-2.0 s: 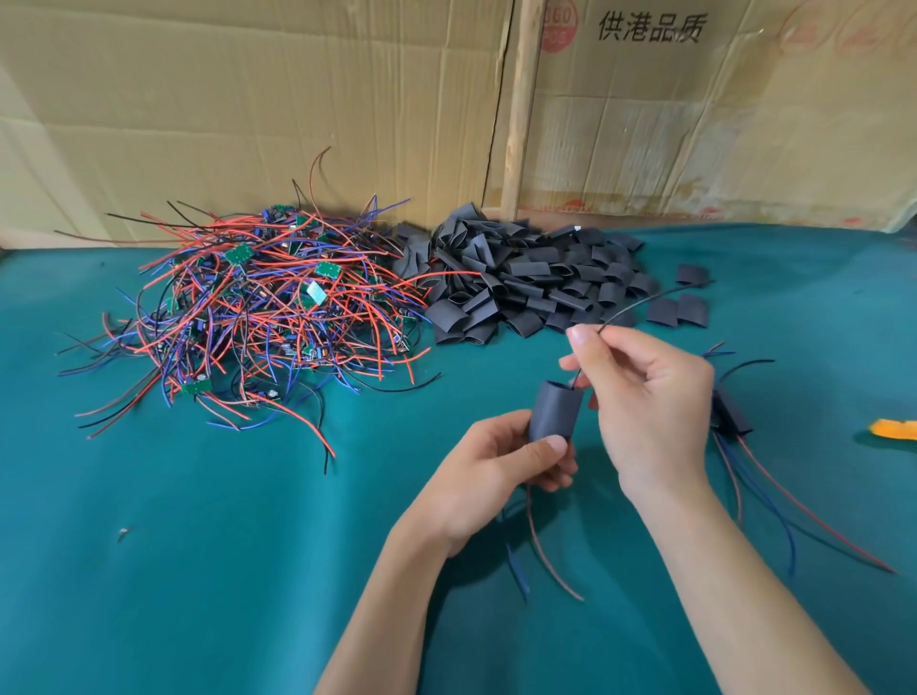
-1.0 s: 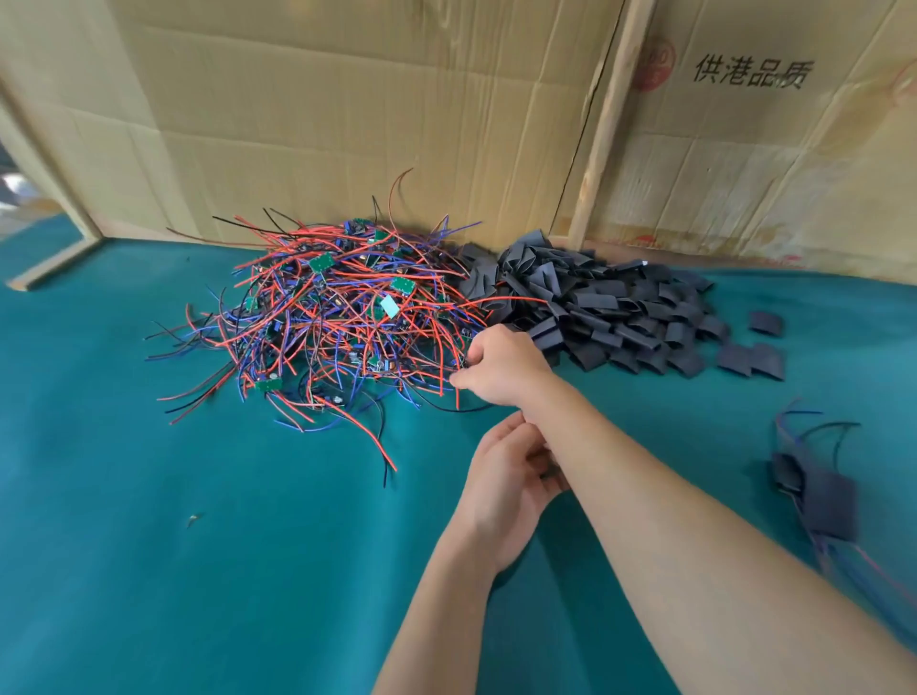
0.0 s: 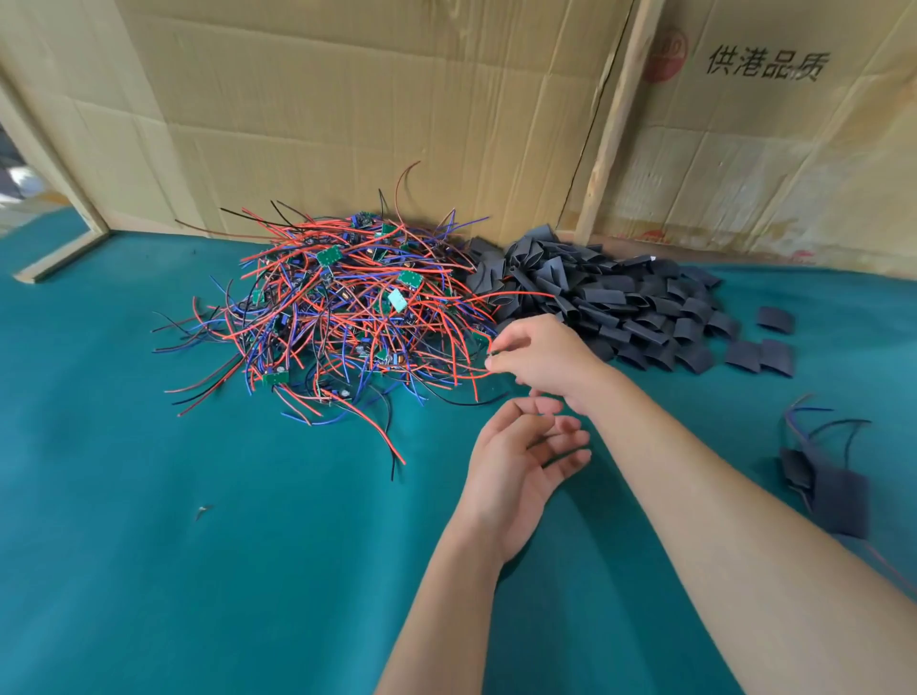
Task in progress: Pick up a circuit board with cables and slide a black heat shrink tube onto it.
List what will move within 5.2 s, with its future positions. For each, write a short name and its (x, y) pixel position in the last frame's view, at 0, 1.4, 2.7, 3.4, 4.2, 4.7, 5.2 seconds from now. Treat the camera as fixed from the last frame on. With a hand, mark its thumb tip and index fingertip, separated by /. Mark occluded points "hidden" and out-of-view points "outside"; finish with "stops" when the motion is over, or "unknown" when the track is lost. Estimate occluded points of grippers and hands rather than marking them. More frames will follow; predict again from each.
circuit board with red and black wires: (421, 373) (603, 431) (572, 424) (584, 466) (600, 517) (603, 517) (606, 530)
black heat shrink tube: hidden hidden hidden (628, 436) (680, 431) (731, 417) (757, 400)
left hand: (554, 424)/(560, 410) (611, 449)/(599, 446) (576, 441)/(594, 425) (579, 427)/(602, 423) (622, 455)/(630, 463) (610, 454)/(618, 456) (620, 465)/(627, 467)
right hand: (484, 361)/(488, 356) (609, 418)/(606, 418) (583, 360)/(612, 355) (627, 462)/(640, 433) (671, 417)/(680, 420) (744, 403)/(749, 390) (748, 401)/(764, 389)

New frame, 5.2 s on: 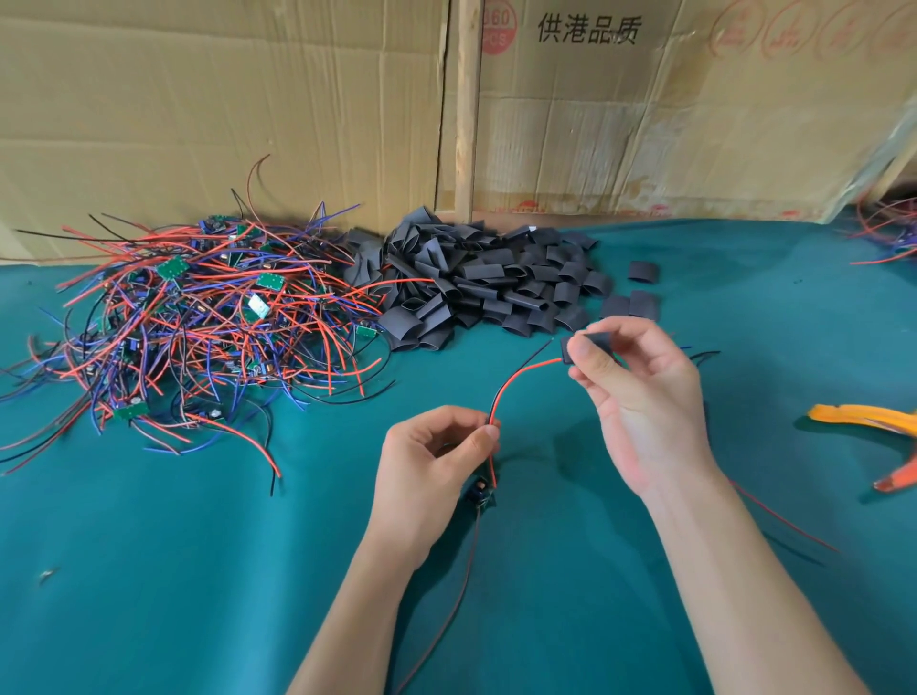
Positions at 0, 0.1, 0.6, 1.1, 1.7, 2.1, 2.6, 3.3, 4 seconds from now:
black heat shrink tube: (587, 347) (587, 347) (588, 343) (608, 348) (588, 355) (586, 361) (573, 363) (578, 361) (570, 361)
right hand: (578, 349)/(594, 335) (571, 352)/(588, 336) (571, 348)/(587, 333) (603, 350)/(610, 331) (561, 364)/(583, 341) (563, 365)/(580, 355) (569, 352)/(579, 356) (579, 341)/(586, 354) (574, 348)/(578, 353)

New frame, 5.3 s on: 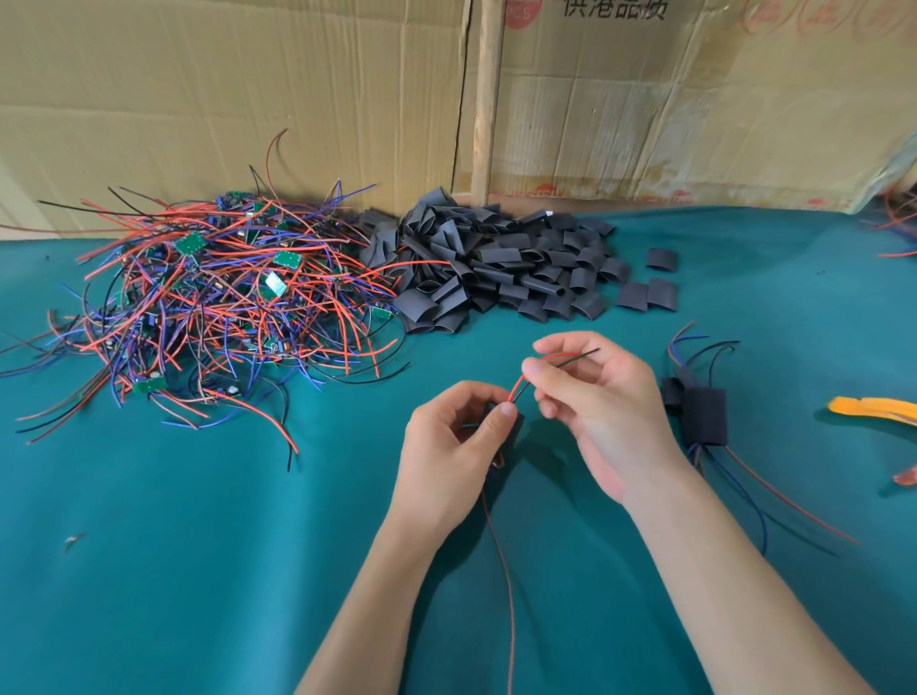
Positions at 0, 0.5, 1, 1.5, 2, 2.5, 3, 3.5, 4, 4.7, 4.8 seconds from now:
circuit board with red and black wires: (493, 459) (505, 448) (449, 408) (466, 399) (471, 396) (483, 398) (489, 396) (499, 401) stops
black heat shrink tube: (539, 375) (514, 414) (440, 380) (458, 368) (452, 369) (459, 377) (467, 377) (473, 381) stops
left hand: (509, 405)/(515, 410) (509, 396)/(534, 383) (437, 373)/(443, 346) (445, 375)/(455, 331) (444, 374)/(430, 348) (453, 382)/(466, 363) (460, 386)/(474, 363) (464, 385)/(477, 361) stops
right hand: (526, 372)/(539, 357) (569, 334)/(583, 329) (442, 432)/(472, 422) (468, 423)/(476, 406) (475, 416)/(474, 402) (491, 406)/(487, 411) (505, 408)/(504, 413) (519, 407)/(510, 412) (522, 406)/(520, 416) (506, 385)/(500, 392) (500, 385)/(503, 400)

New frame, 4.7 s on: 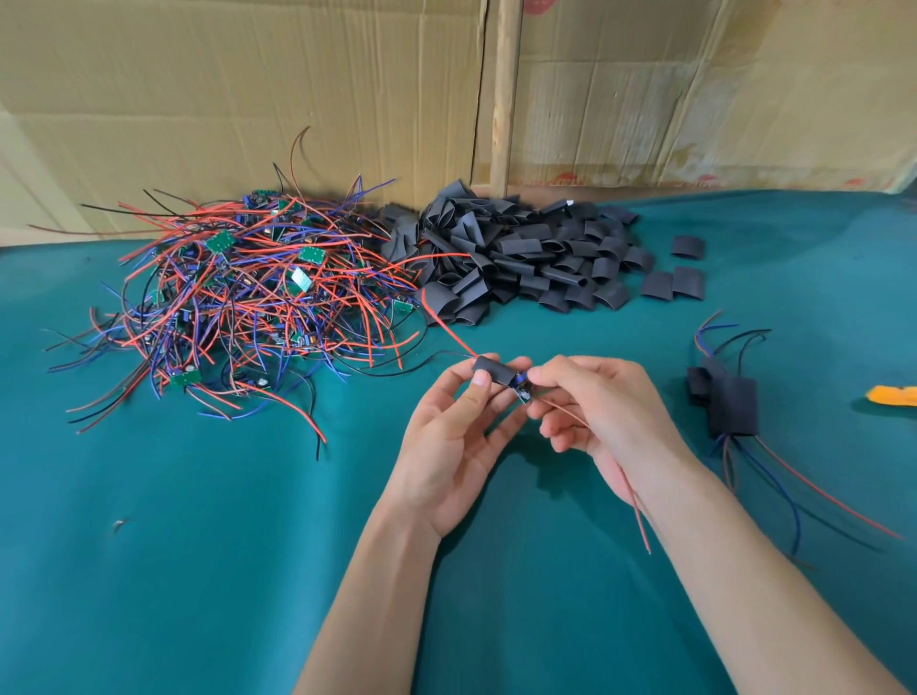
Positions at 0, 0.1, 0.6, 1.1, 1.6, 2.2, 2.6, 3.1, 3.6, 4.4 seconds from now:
circuit board with red and black wires: (521, 387) (524, 391) (524, 401) (521, 399) (520, 395) (521, 392) (682, 392) (677, 401) hidden hidden
black heat shrink tube: (496, 371) (497, 372) (499, 379) (497, 377) (497, 378) (518, 389) (681, 392) (675, 400) hidden hidden
circuit board with blue, red and black wires: (401, 307) (401, 307) (401, 307) (401, 307) (401, 307) (401, 307) (401, 307) (401, 307) (430, 317) (494, 339)
left hand: (489, 376)/(498, 360) (489, 375)/(498, 359) (497, 379)/(500, 367) (500, 393)/(502, 361) (502, 392)/(501, 360) (519, 403)/(527, 370) (532, 398)/(515, 365) (507, 388)/(509, 367) (501, 392)/(502, 373) (468, 355)/(496, 348)
right hand: (528, 377)/(521, 384) (521, 378)/(525, 392) (522, 391)/(536, 400) (520, 392)/(529, 400) (520, 383)/(525, 394) (529, 400)/(526, 352) (692, 419)/(637, 384) (652, 432)/(675, 398) (414, 302)/(410, 289) (502, 361)/(510, 344)

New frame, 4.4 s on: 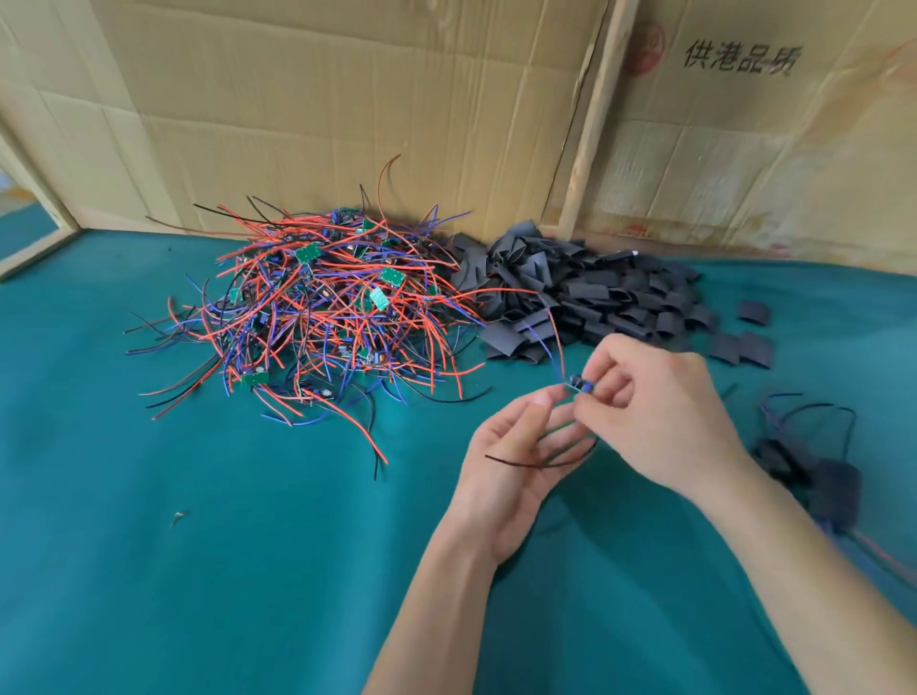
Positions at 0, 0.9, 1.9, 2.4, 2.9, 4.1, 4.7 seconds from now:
circuit board with blue, red and black wires: (579, 385) (564, 422) (569, 454) (572, 470) (573, 470) hidden hidden
black heat shrink tube: (500, 338) (501, 325) (684, 396) (719, 394) (709, 394) (620, 414) (631, 456)
left hand: (550, 398)/(573, 393) (548, 406)/(569, 417) (597, 434)/(610, 448) (604, 451)/(623, 459) (605, 454)/(624, 462) (601, 449)/(614, 435) (609, 441)/(632, 455)
right hand: (582, 407)/(594, 393) (503, 338)/(510, 330) (681, 386)/(664, 366) (722, 372)/(738, 381) (722, 367)/(740, 389) (599, 407)/(642, 404) (629, 401)/(608, 412)

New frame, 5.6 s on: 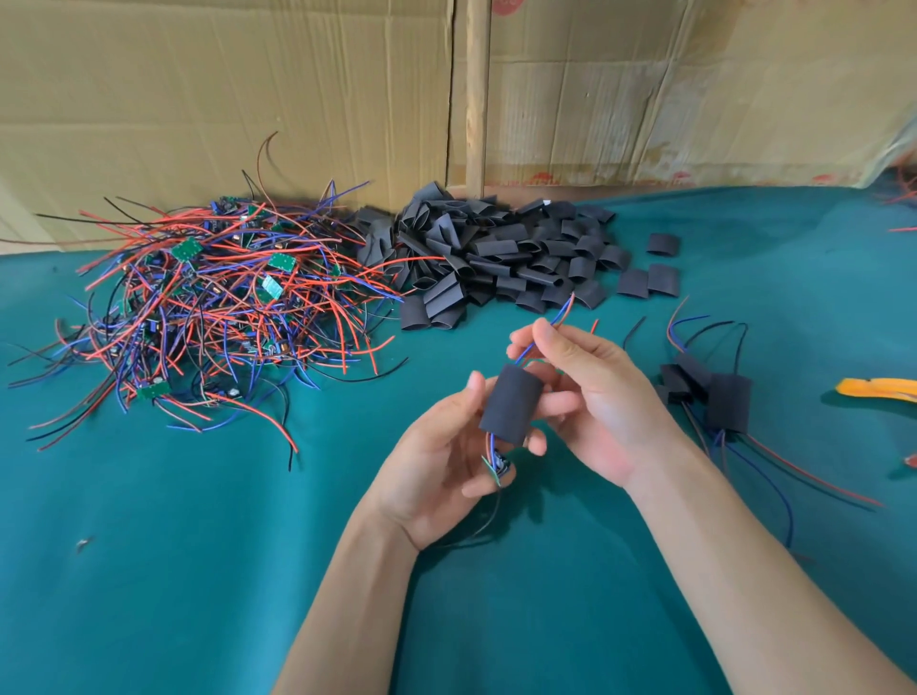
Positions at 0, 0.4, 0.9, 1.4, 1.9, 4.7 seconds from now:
circuit board with blue, red and black wires: (499, 467) (513, 453) (455, 387) (461, 382) (467, 373) hidden
black heat shrink tube: (512, 404) (508, 407) (425, 368) (426, 373) (433, 375) hidden
left hand: (494, 375)/(550, 379) (511, 385)/(546, 380) (424, 357)/(443, 345) (438, 366)/(436, 364) (435, 358)/(449, 379) (431, 376)/(442, 354)
right hand: (537, 325)/(511, 350) (550, 319)/(530, 333) (468, 397)/(458, 381) (472, 388)/(485, 387) (488, 370)/(496, 373) (344, 306)/(363, 315)

